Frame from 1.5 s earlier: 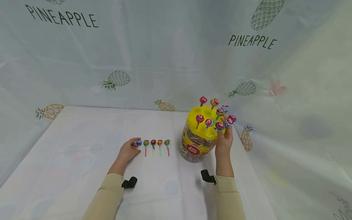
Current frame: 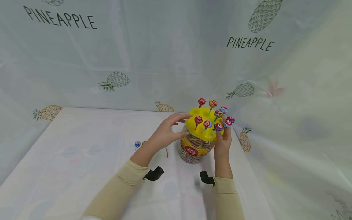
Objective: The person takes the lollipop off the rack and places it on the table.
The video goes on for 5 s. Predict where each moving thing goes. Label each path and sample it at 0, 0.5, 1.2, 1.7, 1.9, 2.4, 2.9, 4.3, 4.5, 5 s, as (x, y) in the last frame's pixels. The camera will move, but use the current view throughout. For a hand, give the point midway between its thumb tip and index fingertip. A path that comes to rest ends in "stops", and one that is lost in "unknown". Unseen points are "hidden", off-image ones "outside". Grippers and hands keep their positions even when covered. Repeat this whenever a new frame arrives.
red lollipop with red stick: (198, 121) (198, 121) (186, 116) (162, 118) (154, 121) (137, 130) (134, 138) (129, 144) stops
left hand: (191, 125) (200, 130) (188, 121) (164, 122) (156, 124) (138, 133) (133, 140) (130, 147) stops

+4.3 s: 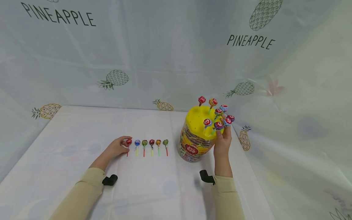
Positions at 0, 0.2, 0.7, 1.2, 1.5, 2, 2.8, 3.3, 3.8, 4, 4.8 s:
red lollipop with yellow stick: (201, 100) (201, 100) (201, 100) (201, 100) (201, 100) (201, 100) (201, 100) (202, 102) (202, 102) (202, 102) (180, 105)
left hand: (129, 146) (130, 146) (130, 145) (130, 145) (130, 135) (158, 119) (193, 108) (206, 105) (206, 106) (206, 105) (183, 108)

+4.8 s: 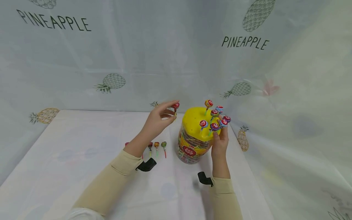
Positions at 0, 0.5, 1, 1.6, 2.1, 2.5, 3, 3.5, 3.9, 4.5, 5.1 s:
red lollipop with yellow stick: (176, 106) (153, 122) (132, 134) (116, 144) (115, 147) (116, 147) (116, 146) (116, 146) (116, 147) (111, 150) (111, 150)
left hand: (178, 109) (154, 124) (132, 136) (117, 145) (117, 149) (117, 149) (118, 148) (119, 149) (119, 148) (117, 139) (132, 139)
right hand: (220, 123) (220, 123) (219, 123) (220, 123) (220, 123) (220, 123) (221, 123) (221, 123) (220, 123) (219, 124) (212, 124)

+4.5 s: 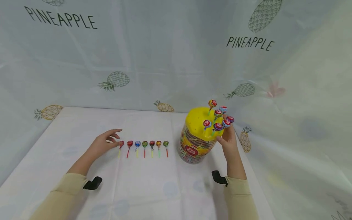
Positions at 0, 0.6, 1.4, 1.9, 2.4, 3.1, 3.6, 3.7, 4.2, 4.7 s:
blue and pink lollipop with yellow stick: (207, 124) (207, 124) (203, 120) (199, 115) (194, 111) (190, 110) (175, 112) (171, 116) (166, 135) (164, 149)
purple lollipop with green stick: (218, 126) (218, 126) (212, 125) (207, 121) (199, 117) (194, 115) stops
left hand: (120, 137) (135, 137) (172, 130) (185, 125) (193, 119) (193, 115) (177, 115) (174, 119) (167, 138) (165, 151)
right hand: (222, 124) (216, 124) (217, 125) (217, 122) (211, 121) (206, 122) stops

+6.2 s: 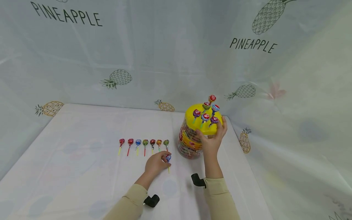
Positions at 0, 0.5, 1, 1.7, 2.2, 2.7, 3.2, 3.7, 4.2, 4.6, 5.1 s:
purple lollipop with green stick: (197, 114) (197, 114) (197, 114) (197, 114) (197, 114) (197, 114) (197, 114) (197, 115) (194, 112) (180, 119) (165, 138)
left hand: (171, 162) (172, 162) (172, 163) (170, 163) (173, 146) (184, 125) (197, 119) (201, 121) (198, 117) (183, 124) (167, 140)

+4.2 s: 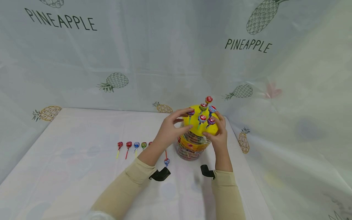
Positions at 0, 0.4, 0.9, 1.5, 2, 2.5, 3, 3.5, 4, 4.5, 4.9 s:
purple lollipop with green stick: (191, 113) (177, 121) (162, 140) (158, 154) (156, 159) (157, 160) (158, 161) stops
left hand: (194, 118) (179, 125) (164, 142) (159, 157) (158, 162) (159, 163) (160, 164) (161, 166) (161, 166) (161, 165) (161, 156)

